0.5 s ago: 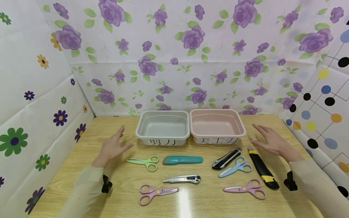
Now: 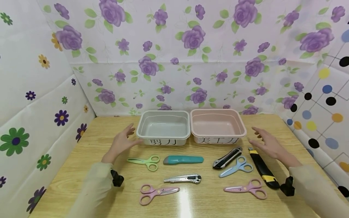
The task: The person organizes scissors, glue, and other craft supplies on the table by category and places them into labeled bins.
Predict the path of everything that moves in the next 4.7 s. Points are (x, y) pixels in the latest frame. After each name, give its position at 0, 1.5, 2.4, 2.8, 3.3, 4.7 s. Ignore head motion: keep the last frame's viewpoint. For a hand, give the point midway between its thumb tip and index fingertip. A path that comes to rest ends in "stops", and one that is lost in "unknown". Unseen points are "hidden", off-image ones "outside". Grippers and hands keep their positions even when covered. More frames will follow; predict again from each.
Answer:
right hand: (246, 133) (226, 142) (198, 153) (177, 163) (163, 178) (160, 193)

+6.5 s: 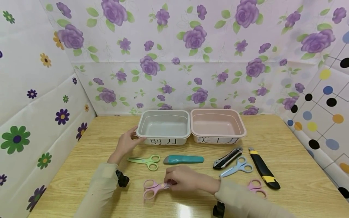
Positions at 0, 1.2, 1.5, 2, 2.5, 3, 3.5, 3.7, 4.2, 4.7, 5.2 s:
pink scissors: (160, 187) (169, 158) (171, 152) (172, 146) (170, 137) (167, 132) (167, 129) stops
right hand: (166, 183) (174, 157) (175, 152) (175, 145) (173, 136) (170, 131) (169, 128) stops

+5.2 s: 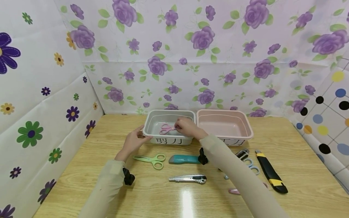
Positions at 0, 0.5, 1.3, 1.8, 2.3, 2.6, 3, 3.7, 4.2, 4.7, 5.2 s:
green scissors: (152, 160) (152, 160) (152, 160) (152, 160) (152, 160) (152, 160) (152, 160) (152, 160) (153, 161) (155, 161) (159, 161)
right hand: (174, 128) (175, 128) (167, 130) (160, 142) (159, 157) (158, 159) (158, 159) (157, 161) (158, 163) (160, 162) (165, 161)

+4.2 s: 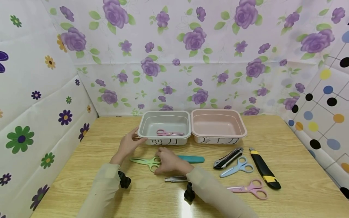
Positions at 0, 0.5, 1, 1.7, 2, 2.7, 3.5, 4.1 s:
green scissors: (148, 162) (150, 162) (155, 162) (160, 163) (165, 159) (165, 147) (168, 129) (169, 125)
right hand: (153, 164) (156, 163) (160, 162) (166, 164) (170, 160) (171, 148) (173, 131) (174, 126)

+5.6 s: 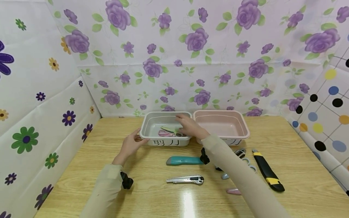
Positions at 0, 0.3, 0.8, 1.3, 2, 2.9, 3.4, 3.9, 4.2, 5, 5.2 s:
pink scissors: (240, 193) (240, 193) (240, 193) (240, 193) (240, 193) (240, 193) (251, 188) (252, 188) (252, 188) (241, 180) (234, 172)
right hand: (175, 124) (174, 124) (179, 125) (191, 131) (212, 150) (245, 184) (249, 191) (250, 194) (250, 192) (240, 181) (233, 172)

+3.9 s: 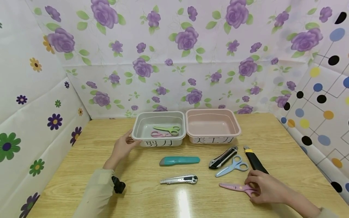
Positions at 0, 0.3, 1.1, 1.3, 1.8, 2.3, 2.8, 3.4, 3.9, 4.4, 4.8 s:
pink scissors: (243, 188) (243, 188) (231, 180) (224, 172) (207, 164) (193, 153) (183, 145) (174, 132) (169, 128) (166, 128) (164, 128)
right hand: (242, 191) (242, 189) (232, 178) (225, 170) (210, 163) (197, 153) (189, 145) (181, 133) (177, 129) (173, 129) (171, 128)

